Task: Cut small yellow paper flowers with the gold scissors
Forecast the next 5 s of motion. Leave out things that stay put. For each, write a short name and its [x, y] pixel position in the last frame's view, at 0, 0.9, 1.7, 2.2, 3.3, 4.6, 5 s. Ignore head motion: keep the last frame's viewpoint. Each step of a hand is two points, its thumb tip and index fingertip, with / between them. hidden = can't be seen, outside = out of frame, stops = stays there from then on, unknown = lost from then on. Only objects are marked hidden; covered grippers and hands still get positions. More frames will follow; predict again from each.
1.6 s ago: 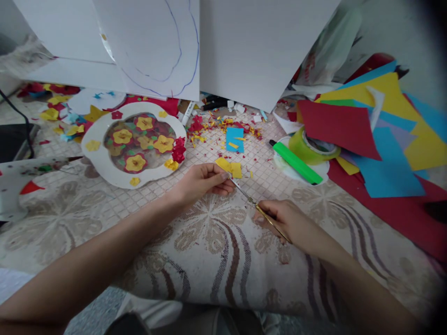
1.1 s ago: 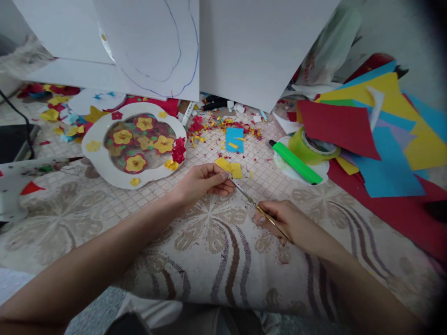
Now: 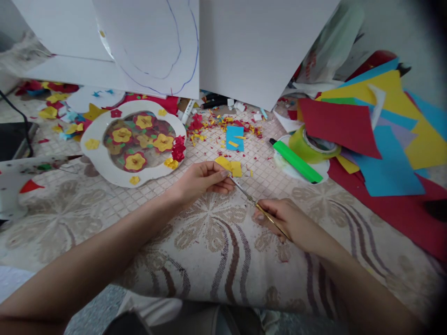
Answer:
gold scissors: [257, 205] [255, 204] [262, 208] [261, 209] [265, 197] [252, 192] [256, 188]
small yellow paper flower: [229, 174] [228, 173] [228, 177] [228, 178] [231, 180] [240, 201] [242, 199]
left hand: [230, 173]/[226, 177] [229, 171]/[225, 176] [230, 178]/[228, 180] [231, 180]/[227, 183] [234, 182]/[230, 186] [240, 206]/[242, 205] [242, 203]/[241, 202]
right hand: [249, 214]/[269, 226] [246, 211]/[269, 225] [263, 216]/[266, 229] [263, 214]/[265, 230] [256, 206]/[261, 216] [244, 204]/[247, 206] [244, 204]/[245, 204]

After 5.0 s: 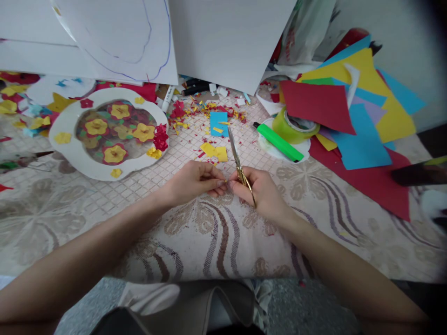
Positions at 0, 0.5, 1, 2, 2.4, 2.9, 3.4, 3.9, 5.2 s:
gold scissors: [240, 169] [240, 169] [242, 169] [252, 186] [251, 194] [250, 195] [249, 195] stops
small yellow paper flower: [227, 181] [227, 182] [226, 180] [217, 166] [216, 167] stops
left hand: [227, 185]/[227, 185] [226, 184]/[227, 186] [226, 184]/[226, 183] [219, 170]/[215, 170] [218, 170]/[214, 169] [219, 171]/[214, 171] stops
right hand: [229, 186]/[231, 186] [228, 185]/[230, 183] [229, 184]/[231, 183] [251, 193]/[255, 206] [247, 206]/[261, 213] [243, 206]/[260, 212] [242, 206]/[260, 213] [242, 207]/[260, 214] [238, 203]/[261, 212]

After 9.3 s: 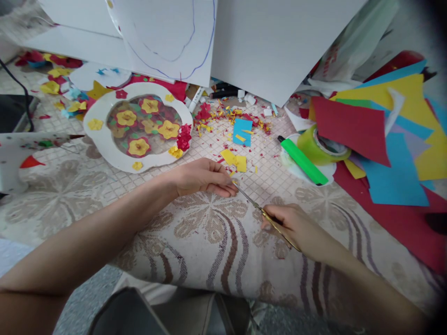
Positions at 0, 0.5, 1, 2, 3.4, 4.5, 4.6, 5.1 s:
gold scissors: [263, 211] [263, 211] [263, 211] [264, 212] [274, 201] [286, 168] stops
small yellow paper flower: [233, 181] [233, 180] [233, 179] [233, 179] [238, 171] [249, 182] stops
left hand: [235, 183]/[232, 187] [235, 183]/[231, 186] [236, 183]/[232, 186] [237, 183]/[231, 185] [241, 175]/[234, 175] [240, 184]/[244, 185] stops
right hand: [255, 221]/[276, 230] [254, 221]/[276, 230] [255, 221]/[276, 231] [255, 220]/[278, 231] [267, 210]/[274, 221] [250, 183]/[251, 186] stops

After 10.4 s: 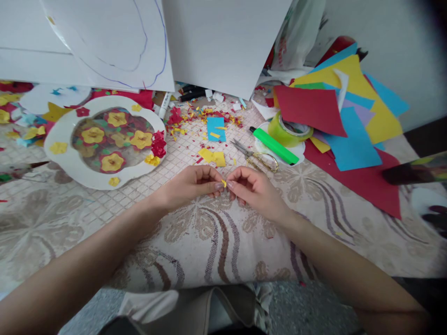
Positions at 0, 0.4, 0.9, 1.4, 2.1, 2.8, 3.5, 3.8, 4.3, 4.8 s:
small yellow paper flower: [224, 183] [227, 184] [224, 182] [223, 184] [148, 152] [148, 155] stops
yellow paper square: [219, 159] [219, 159] [219, 159] [219, 159] [219, 159] [219, 159] [215, 158] [216, 166] [222, 170] [227, 169]
left hand: [226, 188]/[223, 187] [227, 186]/[225, 185] [224, 184]/[225, 185] [225, 184]/[223, 188] [147, 153]/[137, 161] [175, 147]/[176, 130] [209, 168]/[209, 165] [215, 167]/[215, 174] [218, 179]/[214, 175] [216, 171]/[210, 169]
right hand: [227, 184]/[230, 187] [231, 186]/[230, 188] [227, 181]/[231, 186] [225, 182]/[228, 187] [230, 178]/[232, 185] [232, 174]/[233, 180] [229, 161]/[219, 162] [229, 172]/[215, 171] [235, 174]/[220, 168] [238, 169]/[228, 164]

